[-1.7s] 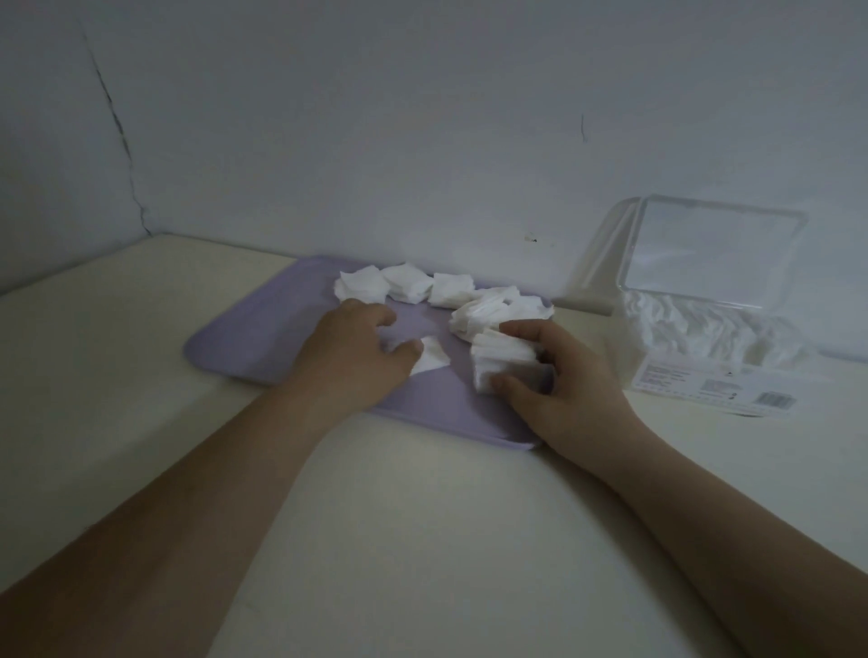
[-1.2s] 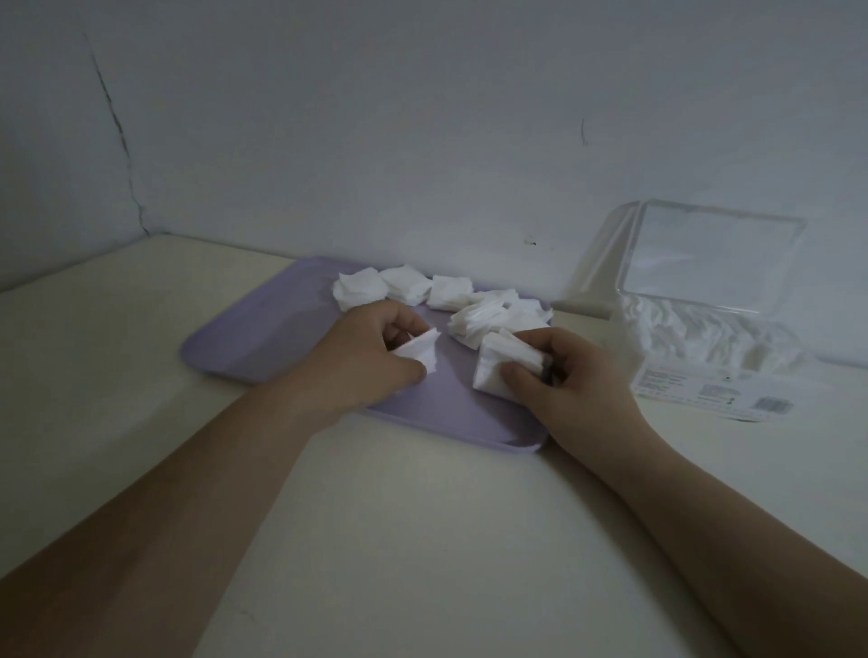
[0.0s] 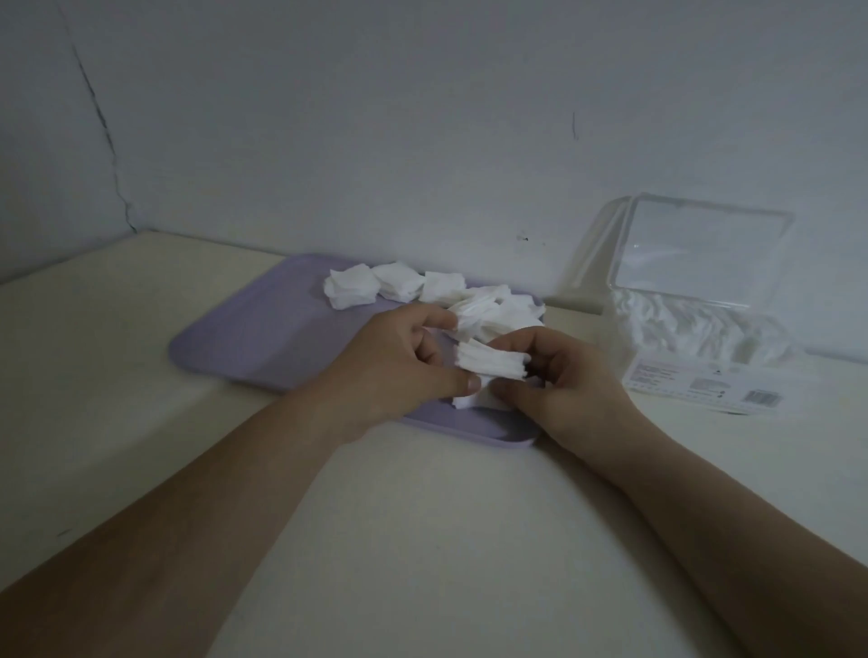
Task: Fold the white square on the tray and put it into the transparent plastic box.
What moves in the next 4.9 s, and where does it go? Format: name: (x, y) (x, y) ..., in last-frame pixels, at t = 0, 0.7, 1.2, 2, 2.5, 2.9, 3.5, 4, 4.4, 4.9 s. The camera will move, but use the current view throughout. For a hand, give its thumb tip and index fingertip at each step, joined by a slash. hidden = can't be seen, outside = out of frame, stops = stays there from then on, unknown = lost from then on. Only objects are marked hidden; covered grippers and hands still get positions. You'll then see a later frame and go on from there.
stack of white cotton squares: (492, 361) (535, 336) (536, 332) (509, 345) (509, 347) (491, 366) (485, 360) (506, 344) (507, 342) (490, 362)
small bunch of white cotton squares: (473, 312) (473, 312) (458, 307) (483, 392) (474, 389) (476, 375) (470, 368) (476, 369) (476, 380) (476, 379)
left hand: (479, 380)/(464, 330) (476, 360)/(475, 339) (450, 320)/(460, 307) (478, 414)/(484, 328) (469, 375)/(482, 335) (471, 360)/(472, 335) (466, 345)/(471, 334) (466, 354)/(467, 336) (466, 378)/(472, 353) (470, 369)/(470, 348)
right hand: (497, 388)/(489, 360) (533, 340)/(540, 317) (540, 339)/(542, 315) (509, 369)/(512, 341) (509, 368)/(509, 342) (519, 404)/(493, 331) (482, 384)/(486, 334) (504, 362)/(504, 328) (505, 367)/(506, 332) (498, 361)/(489, 338)

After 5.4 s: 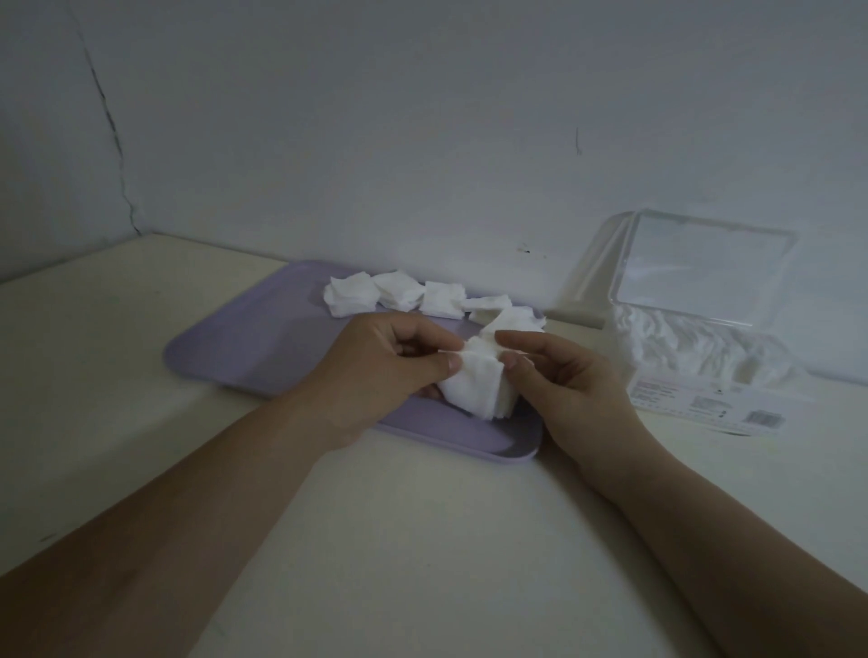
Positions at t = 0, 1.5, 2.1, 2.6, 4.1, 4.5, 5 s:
stack of white cotton squares: (483, 376) (483, 365) (613, 288) (737, 357) hidden hidden hidden
thick stack of white cotton squares: (513, 323) (513, 323) (513, 323) (513, 323) (543, 320) (507, 364) (509, 355)
left hand: (452, 365)/(457, 352) (486, 389)/(485, 357) (586, 288)/(596, 266) (687, 365)/(698, 357) (526, 368)/(531, 331) (494, 351)/(493, 345) (498, 378)/(507, 337)
right hand: (509, 360)/(500, 341) (497, 407)/(500, 312) (615, 279)/(620, 278) (751, 351)/(770, 348) (593, 336)/(561, 288) (534, 394)/(500, 372) (506, 377)/(520, 326)

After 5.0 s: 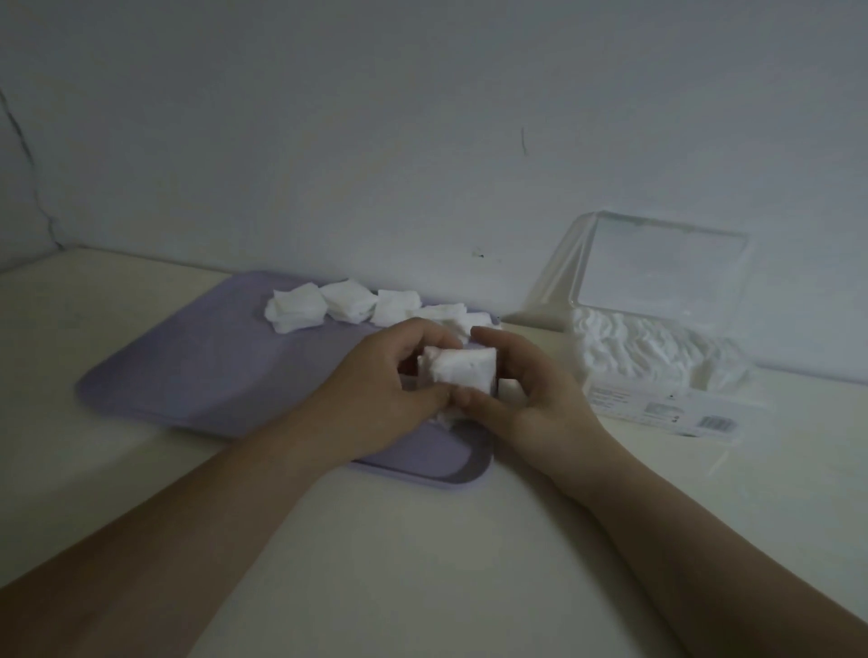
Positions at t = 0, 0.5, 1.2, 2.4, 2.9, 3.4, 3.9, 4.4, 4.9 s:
thick stack of white cotton squares: (458, 373) (466, 370) (457, 372) (458, 345) (465, 365) (468, 373) (474, 370) (464, 366) (473, 371)
left hand: (450, 396)/(457, 353) (445, 374)/(458, 355) (436, 347)/(445, 354) (419, 333)/(425, 326) (440, 360)/(445, 356) (448, 367)/(449, 358) (438, 356)/(445, 359) (436, 348)/(442, 359) (443, 369)/(447, 345)
right hand: (457, 394)/(472, 338) (475, 388)/(477, 358) (470, 389)/(464, 358) (499, 372)/(520, 338) (488, 365)/(485, 346) (483, 380)/(474, 350) (490, 365)/(481, 332) (496, 354)/(489, 330) (493, 362)/(488, 332)

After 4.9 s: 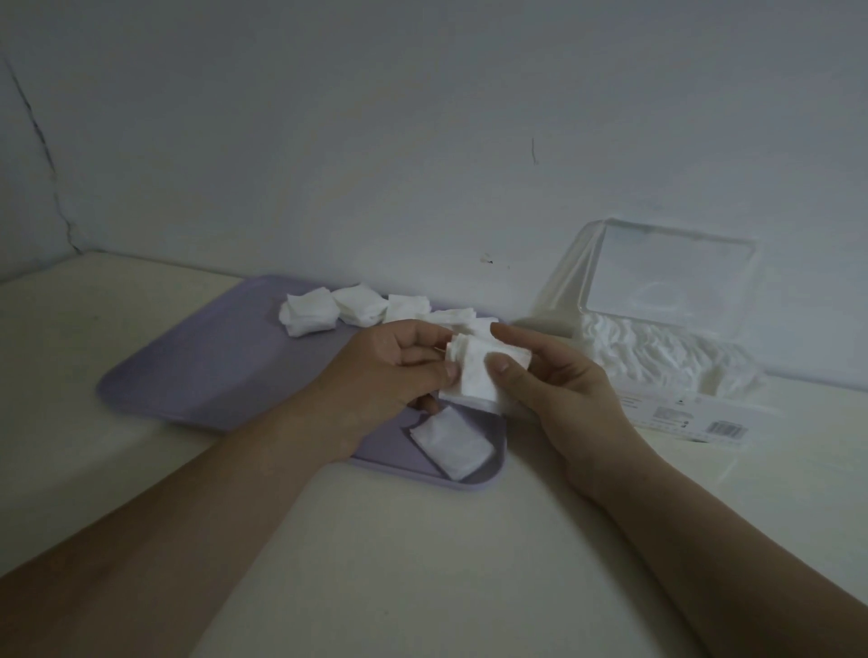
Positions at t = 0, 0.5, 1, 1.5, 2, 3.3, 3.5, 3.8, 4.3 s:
thick stack of white cotton squares: (484, 373) (485, 376) (488, 376) (489, 373) (475, 363) (457, 389) (462, 392) (455, 385) (464, 385)
flat white cotton square: (452, 442) (452, 442) (452, 442) (456, 437) (466, 400) hidden hidden hidden hidden
left hand: (454, 371)/(458, 347) (449, 380)/(463, 357) (456, 387)/(460, 361) (452, 456)/(444, 410) (465, 406)/(455, 394) (452, 408)/(450, 370) (458, 414)/(457, 384) (460, 392)/(454, 377) (461, 383)/(449, 384)
right hand: (503, 365)/(499, 335) (505, 364)/(493, 345) (497, 369)/(489, 340) (490, 370)/(506, 330) (485, 386)/(489, 367) (492, 422)/(482, 330) (488, 415)/(469, 333) (472, 388)/(462, 344) (429, 438)/(459, 338)

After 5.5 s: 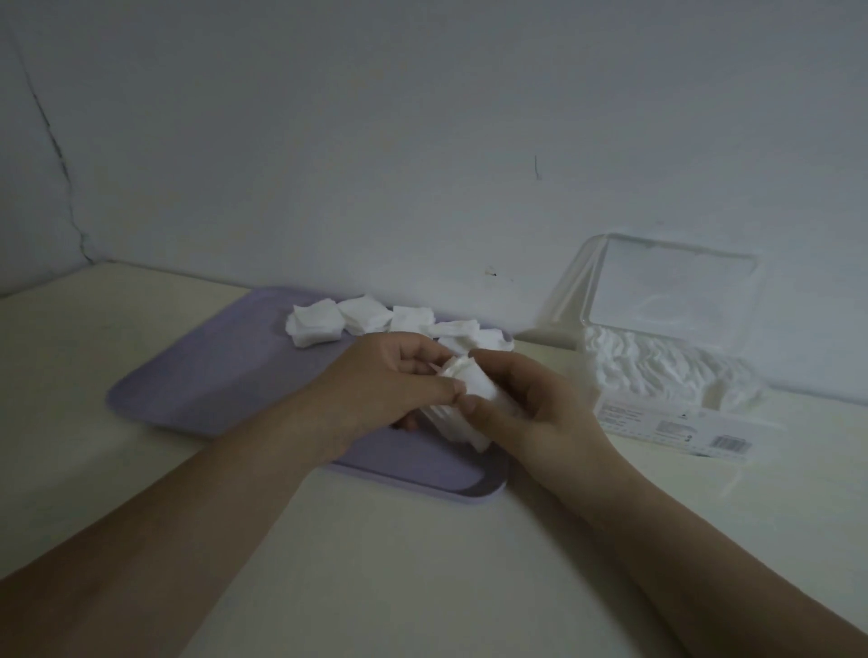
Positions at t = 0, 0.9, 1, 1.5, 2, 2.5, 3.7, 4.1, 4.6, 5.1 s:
thick stack of white cotton squares: (465, 402) (481, 386) (483, 387) (480, 364) (485, 374) (484, 369) (450, 391) (500, 348) (757, 352) (703, 390)
left hand: (458, 387)/(460, 370) (448, 366)/(456, 365) (452, 372)/(462, 366) (427, 327)/(436, 332) (462, 362)/(462, 362) (455, 372)/(452, 366) (453, 401)/(448, 391) (492, 349)/(494, 339) (672, 343)/(676, 327) (688, 387)/(691, 386)
right hand: (460, 404)/(467, 362) (497, 401)/(485, 364) (494, 399)/(484, 362) (504, 372)/(507, 358) (490, 372)/(488, 364) (478, 391)/(482, 361) (482, 411)/(465, 347) (497, 353)/(498, 343) (761, 348)/(773, 363) (730, 399)/(741, 382)

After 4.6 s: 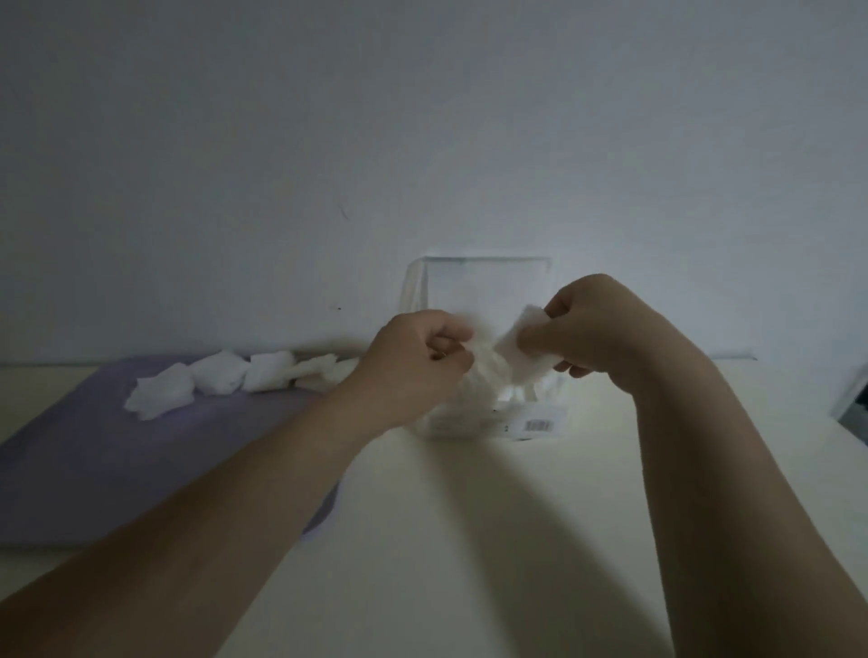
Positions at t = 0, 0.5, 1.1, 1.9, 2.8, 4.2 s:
thick stack of white cotton squares: (526, 346) (506, 384) hidden hidden hidden hidden
uneven pile of white cotton squares: (160, 391) (160, 391) (160, 391) hidden (70, 431) (52, 431)
pile of white cotton squares: (218, 373) (218, 373) (218, 373) (218, 373) (148, 411) (114, 417)
thin bunch of white cotton squares: (313, 365) (313, 365) (313, 365) (313, 365) (278, 439) (334, 386)
loose white cotton squares: (339, 374) (339, 374) (339, 374) (339, 374) (276, 461) (299, 449)
left hand: (465, 350)/(469, 335) (487, 385)/(492, 383) (451, 391)/(459, 393) (202, 419)/(189, 356) (223, 480)/(264, 411) (262, 425)/(276, 405)
right hand: (526, 342)/(542, 352) (528, 387)/(531, 370) (486, 384)/(501, 391) (280, 415)/(303, 349) (270, 451)/(271, 427) (332, 384)/(331, 393)

